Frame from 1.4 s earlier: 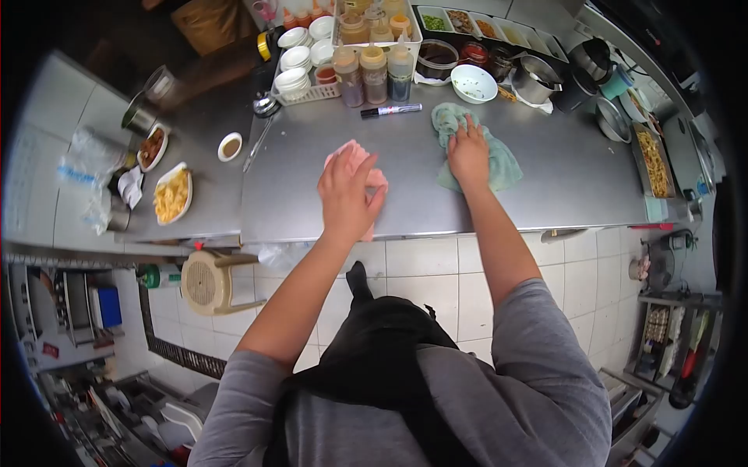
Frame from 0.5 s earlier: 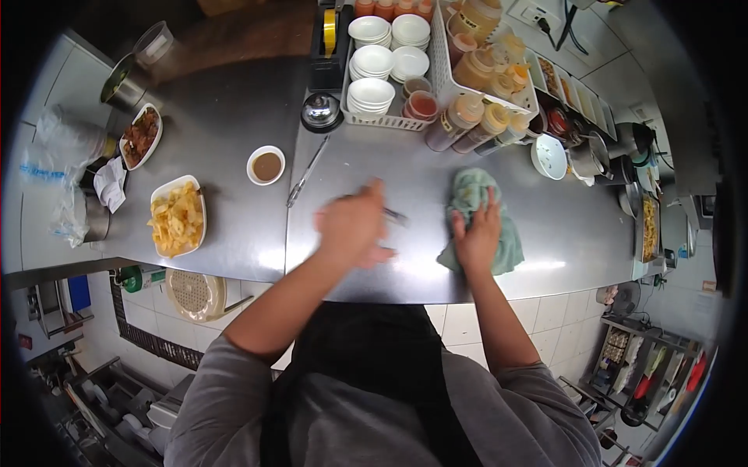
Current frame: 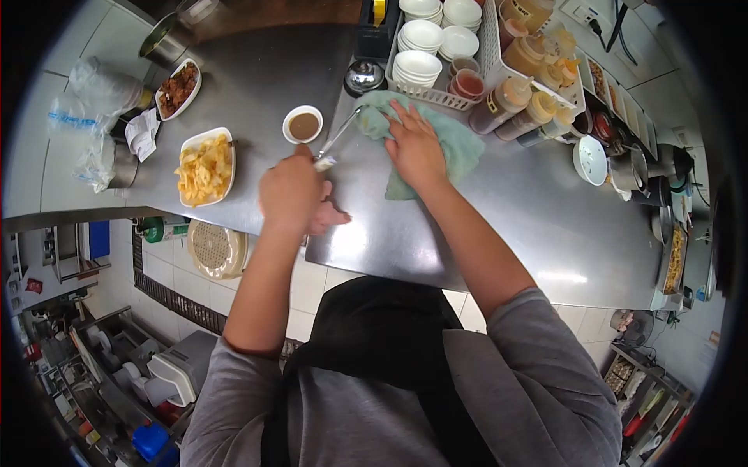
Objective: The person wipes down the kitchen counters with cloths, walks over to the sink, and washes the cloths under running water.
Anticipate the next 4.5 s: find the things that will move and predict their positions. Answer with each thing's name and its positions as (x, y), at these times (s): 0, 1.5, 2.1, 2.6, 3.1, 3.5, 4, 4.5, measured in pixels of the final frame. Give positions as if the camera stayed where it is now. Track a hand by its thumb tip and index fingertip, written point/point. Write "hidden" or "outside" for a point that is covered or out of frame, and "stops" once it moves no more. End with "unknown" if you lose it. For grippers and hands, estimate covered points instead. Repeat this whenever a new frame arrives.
green cloth: (427, 142) (539, 252) (640, 263) (655, 315) (639, 324) (640, 353) (664, 349) (682, 268)
pink cloth: (324, 212) (458, 207) (464, 194) stops
marker with black cap: (324, 163) (497, 168) (504, 156) stops
slim white pen: (339, 133) (472, 147) (562, 182) (562, 182) hidden hidden hidden hidden
left hand: (317, 174)/(307, 163) (503, 193)/(519, 147) (550, 257)/(563, 239) (561, 265)/(569, 248) (590, 282)/(596, 271) (642, 309)/(652, 296) (638, 309)/(647, 295) (655, 296)/(657, 291)
right hand: (391, 140)/(385, 114) (527, 255)/(552, 231) (649, 257)/(657, 256) (655, 303)/(659, 302) (637, 317)/(635, 317) (646, 349)/(643, 348) (674, 344)/(677, 339) (680, 265)/(682, 257)

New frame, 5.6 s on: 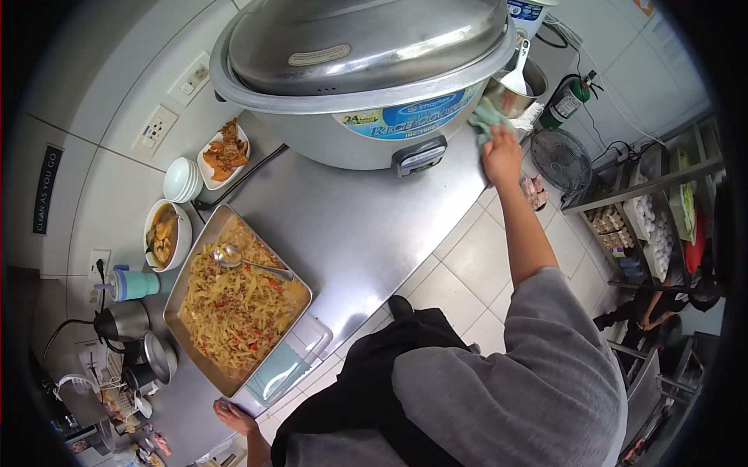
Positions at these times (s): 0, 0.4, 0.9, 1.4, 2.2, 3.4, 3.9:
green cloth: (489, 124) (497, 160) (469, 183) (356, 397) (223, 421) (179, 463) (168, 458)
left hand: (228, 403)/(216, 400) (226, 407)/(218, 402) (227, 408)/(219, 402) (227, 415)/(217, 411) outside outside outside
right hand: (492, 146)/(496, 131) (496, 146)/(501, 133) (452, 169)/(449, 149) (356, 386)/(348, 383) (204, 414)/(195, 398) (188, 466)/(177, 465) (165, 456)/(156, 452)

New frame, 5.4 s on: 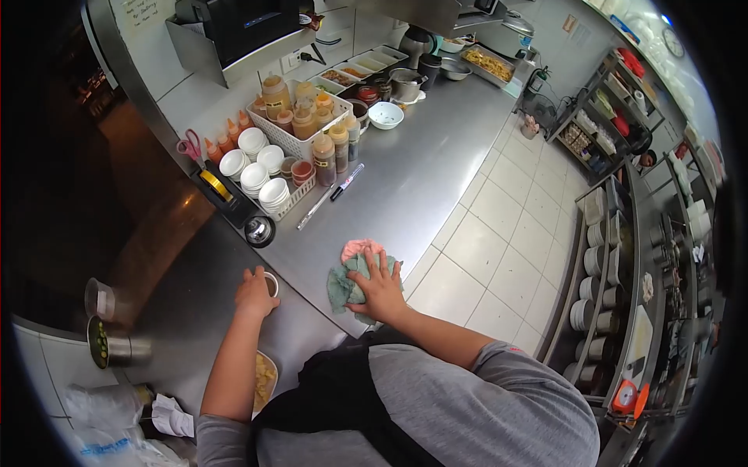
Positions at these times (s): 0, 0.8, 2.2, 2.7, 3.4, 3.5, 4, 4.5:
green cloth: (356, 286) (203, 263) (343, 323) (348, 329) (430, 409) (434, 412) (464, 422) (452, 443)
pink cloth: (361, 251) (212, 231) (322, 311) (319, 312) hidden hidden hidden (439, 426)
small white cup of brown sauce: (268, 285) (169, 306) (229, 259) stops
white dish of fried food: (264, 381) (264, 381) (264, 381) (225, 354) (189, 305) stops
left hand: (277, 305)/(260, 271) (175, 321)/(157, 295) (208, 405)/(194, 399) (225, 379)/(228, 370) (202, 357)/(201, 346) (212, 371)/(208, 359) (404, 436)/(401, 423) (441, 442)/(444, 431)
right hand: (351, 306)/(350, 274) (209, 268)/(194, 250) (358, 332)/(342, 319) (361, 335)/(346, 324) (432, 407)/(428, 399) (437, 410)/(433, 403) (470, 419)/(461, 410) (464, 439)/(454, 437)

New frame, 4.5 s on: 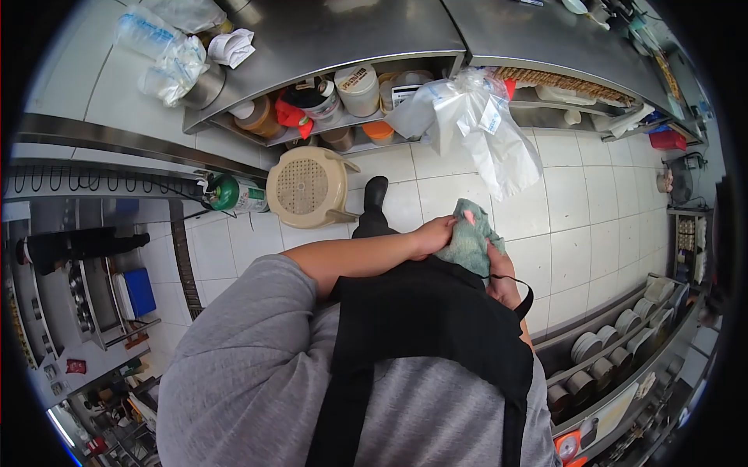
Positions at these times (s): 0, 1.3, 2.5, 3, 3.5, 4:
green cloth: (470, 239) (477, 359) hidden (504, 194) (383, 28) (283, 13)
pink cloth: (469, 216) (365, 195) (497, 170) (330, 126) (261, 91) (226, 131)
left hand: (465, 221)/(472, 222) (365, 191)/(363, 185) (498, 86)/(515, 107) (326, 88)/(329, 97) (261, 76)/(267, 78) (227, 124)/(232, 127)
right hand: (491, 239)/(478, 234) (483, 364)/(484, 363) (509, 322)/(502, 322) (516, 184)/(512, 176) (378, 33)/(382, 24) outside

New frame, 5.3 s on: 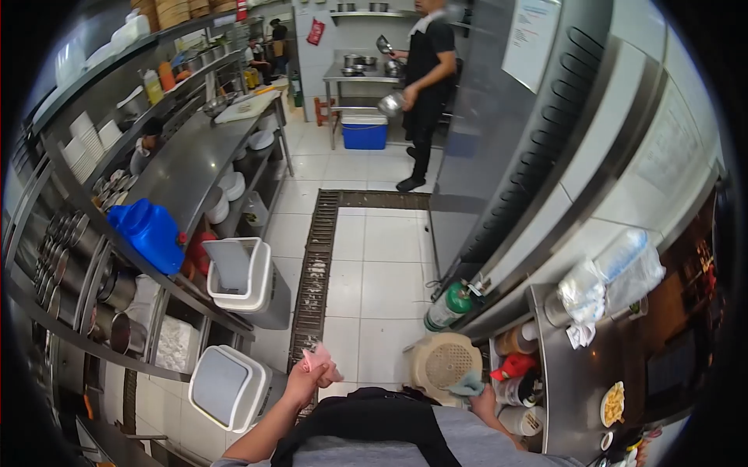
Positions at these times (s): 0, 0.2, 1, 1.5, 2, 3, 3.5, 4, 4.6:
green cloth: (467, 385) (452, 352) (397, 244) hidden hidden (377, 126) (434, 69) (440, 55) (453, 63)
pink cloth: (320, 362) (292, 357) (281, 218) (282, 174) (302, 145) (329, 110) (390, 59) (424, 56) (439, 60)
left hand: (326, 365)/(327, 361) (294, 349)/(300, 356) (273, 317)/(267, 325) (286, 175)/(279, 174) (273, 206)/(266, 209) (330, 101)/(330, 101) (389, 51)/(391, 54) (422, 50)/(426, 51) (439, 56)/(439, 56)
right hand: (473, 394)/(483, 387) (469, 397)/(481, 395) (405, 249)/(411, 249) (384, 182)/(388, 183) (351, 138)/(352, 139) (386, 125)/(389, 127) (444, 63)/(443, 68) (446, 51)/(445, 53) (450, 63)/(450, 64)

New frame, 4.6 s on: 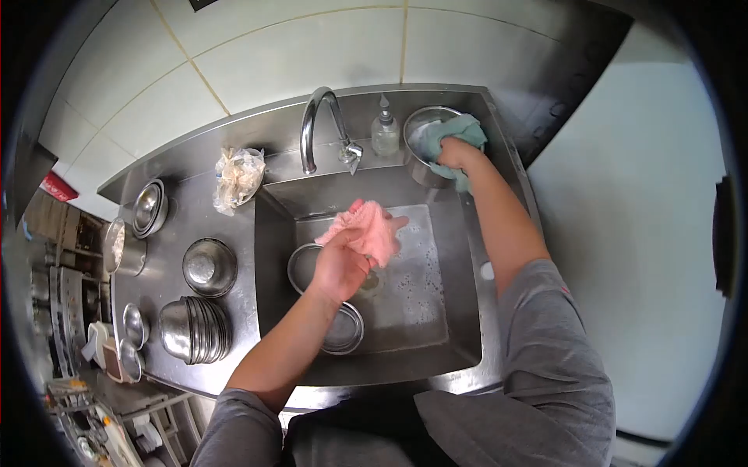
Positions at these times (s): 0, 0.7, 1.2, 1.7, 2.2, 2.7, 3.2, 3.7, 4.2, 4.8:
green cloth: (456, 146) (460, 138) (358, 286) (367, 299) (321, 270) (312, 243) (351, 314) (326, 294) (328, 277) (338, 291)
pink cloth: (367, 231) (250, 309) (244, 307) stops
chrome faucet handle: (352, 155) (352, 155) (352, 155) (352, 155) (342, 166) stops
left hand: (358, 232)/(362, 203) (237, 296)/(226, 283) (338, 263)/(362, 262) (353, 279)/(363, 283) (322, 276)/(321, 247) (296, 218)/(312, 221) (343, 258)/(350, 265) (313, 268)/(332, 273) (323, 261)/(331, 261) (327, 263)/(339, 272)
right hand: (440, 156)/(439, 148) (471, 89)/(458, 98) (355, 273)/(362, 267) (352, 272)/(366, 274) (327, 207)/(330, 199) (311, 204)/(314, 209) (353, 232)/(353, 249) (311, 299)/(316, 301) (317, 249)/(326, 249) (307, 251)/(318, 263)

